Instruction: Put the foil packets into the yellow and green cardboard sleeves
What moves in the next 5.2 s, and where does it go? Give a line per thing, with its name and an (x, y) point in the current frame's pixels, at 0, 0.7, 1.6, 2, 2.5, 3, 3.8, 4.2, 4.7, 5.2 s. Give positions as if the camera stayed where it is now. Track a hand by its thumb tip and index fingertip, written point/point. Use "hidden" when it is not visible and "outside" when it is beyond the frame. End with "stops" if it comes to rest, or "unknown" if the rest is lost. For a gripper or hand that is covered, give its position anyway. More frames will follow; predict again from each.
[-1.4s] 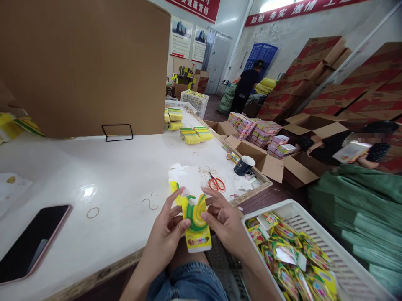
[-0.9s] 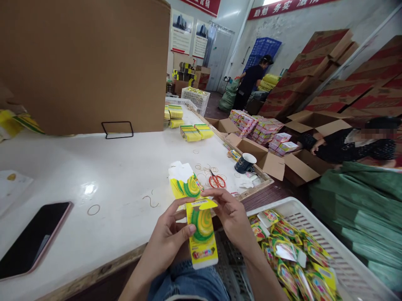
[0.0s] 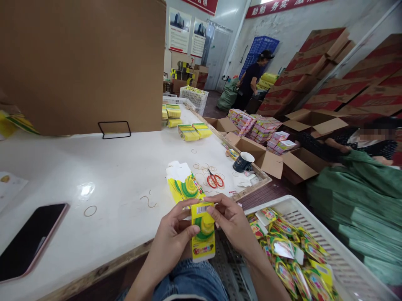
yellow and green cardboard sleeve: (188, 186) (188, 186) (188, 208) (188, 210) (190, 212) (200, 230) (199, 226) (213, 227) (277, 236) hidden
left hand: (204, 225)/(200, 199) (191, 209)/(186, 188) (188, 212)/(190, 192) (189, 214)/(195, 198) (188, 210)/(176, 187) (199, 230)/(187, 197) (200, 221)/(194, 194) (213, 223)/(209, 199) (195, 206)/(189, 184) (193, 206)/(193, 187)
right hand: (208, 208)/(204, 201) (239, 194)/(238, 188) (191, 208)/(191, 201) (196, 208)/(194, 204) (198, 208)/(202, 190) (206, 203)/(205, 207) (201, 211)/(200, 199) (218, 205)/(216, 200) (258, 202)/(259, 198) (195, 188)/(197, 185)

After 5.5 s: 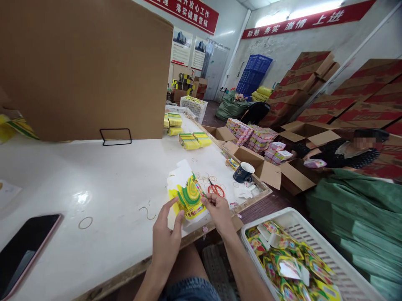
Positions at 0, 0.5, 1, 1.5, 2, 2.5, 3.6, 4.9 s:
yellow and green cardboard sleeve: (191, 196) (196, 199) (208, 205) (206, 232) (205, 233) (205, 226) (209, 248) (208, 242)
left hand: (183, 211)/(180, 199) (190, 204)/(192, 208) (182, 201)/(179, 196) (203, 223)/(208, 215) (197, 229)/(204, 215) (197, 218)/(190, 206) (206, 244)/(201, 229) (205, 237)/(202, 208)
right hand: (199, 197)/(200, 200) (203, 202)/(197, 207) (214, 207)/(215, 199) (205, 231)/(199, 220) (204, 227)/(198, 220) (206, 225)/(200, 231) (215, 227)/(216, 234) (208, 229)/(210, 210)

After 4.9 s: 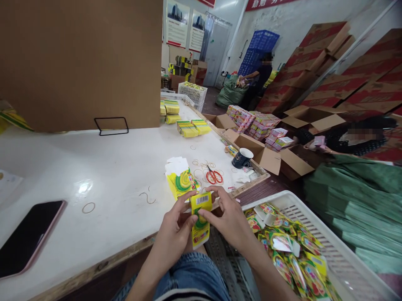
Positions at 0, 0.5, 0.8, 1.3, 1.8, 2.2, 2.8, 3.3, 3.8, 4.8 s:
yellow and green cardboard sleeve: (201, 219) (199, 223) (204, 222) (245, 233) (289, 246) (289, 246) (289, 246) (289, 246) (289, 246) hidden
yellow and green cardboard sleeve: (182, 181) (182, 181) (182, 181) (182, 181) (194, 185) (187, 206) (189, 208) (197, 228) (197, 217) hidden
left hand: (200, 216)/(197, 191) (198, 215)/(195, 193) (201, 215)/(197, 193) (196, 207)/(192, 185) (184, 195)/(181, 182) (185, 211)/(194, 195) (192, 207)/(178, 185) (199, 222)/(190, 198) (199, 216)/(196, 193) (196, 201)/(190, 181)
right hand: (204, 210)/(206, 192) (204, 206)/(202, 196) (210, 202)/(206, 191) (245, 195)/(244, 189) (204, 183)/(205, 182) (196, 202)/(197, 195) (198, 203)/(203, 184) (204, 202)/(204, 208) (204, 208)/(199, 192) (258, 195)/(261, 192)

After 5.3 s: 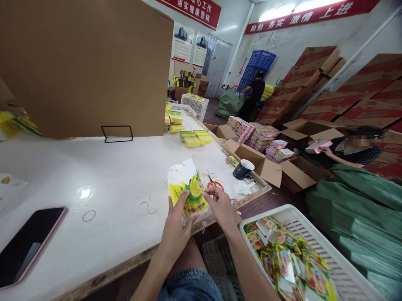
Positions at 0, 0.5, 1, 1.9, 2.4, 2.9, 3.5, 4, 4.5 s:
yellow and green cardboard sleeve: (194, 192) (189, 213) (191, 219) (216, 229) (221, 233) (226, 232) (251, 231) hidden hidden
yellow and green cardboard sleeve: hidden (188, 190) (188, 190) (188, 190) (188, 190) (188, 190) (188, 190) (192, 192) (190, 213)
left hand: (194, 211)/(189, 190) (190, 216)/(198, 204) (193, 212)/(178, 192) (207, 224)/(201, 203) (209, 228)/(203, 202) (216, 231)/(207, 208) (212, 224)/(210, 204) (191, 212)/(188, 195) (189, 217)/(194, 201)
right hand: (204, 192)/(206, 193) (200, 214)/(199, 208) (199, 215)/(203, 200) (213, 213)/(205, 202) (210, 220)/(210, 206) (218, 214)/(215, 210) (251, 213)/(247, 211) (201, 189)/(202, 190) (198, 216)/(196, 211)

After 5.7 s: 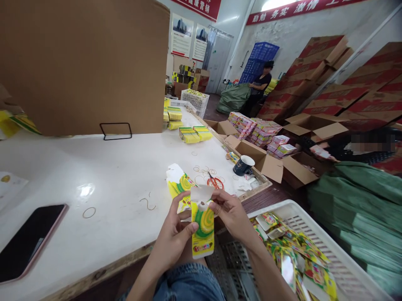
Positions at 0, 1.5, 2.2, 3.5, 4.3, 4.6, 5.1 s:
yellow and green cardboard sleeve: (182, 185) (182, 185) (188, 208) (204, 224) (203, 227) (201, 226) (206, 229)
left hand: (200, 221)/(189, 193) (189, 208)/(188, 192) (183, 212)/(190, 197) (204, 222)/(194, 194) (203, 219)/(197, 197) (201, 217)/(195, 196) (205, 220)/(202, 198)
right hand: (209, 203)/(203, 195) (213, 193)/(213, 189) (195, 209)/(194, 205) (212, 204)/(209, 190) (203, 214)/(203, 201) (205, 212)/(202, 200) (210, 210)/(210, 203)

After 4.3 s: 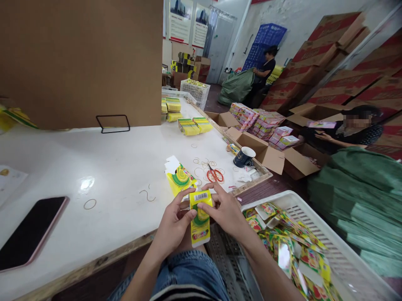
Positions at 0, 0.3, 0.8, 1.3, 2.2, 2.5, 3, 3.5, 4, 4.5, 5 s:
yellow and green cardboard sleeve: (181, 176) (181, 176) (181, 176) (181, 176) (183, 182) (188, 184) (180, 200) (187, 204) (196, 216) stops
left hand: (200, 209)/(195, 188) (198, 208)/(193, 187) (202, 210)/(199, 189) (202, 210)/(200, 192) (186, 198)/(188, 184) (176, 190)/(172, 175) (179, 192)/(184, 186) (184, 201)/(174, 180) (194, 212)/(182, 184) (195, 212)/(193, 190) (196, 211)/(191, 191)
right hand: (200, 204)/(201, 193) (203, 203)/(200, 191) (207, 201)/(207, 194) (207, 197)/(206, 196) (189, 180)/(192, 179) (199, 184)/(200, 182) (185, 200)/(187, 198) (194, 194)/(196, 176) (202, 191)/(197, 189) (202, 201)/(197, 189) (201, 195)/(197, 191)

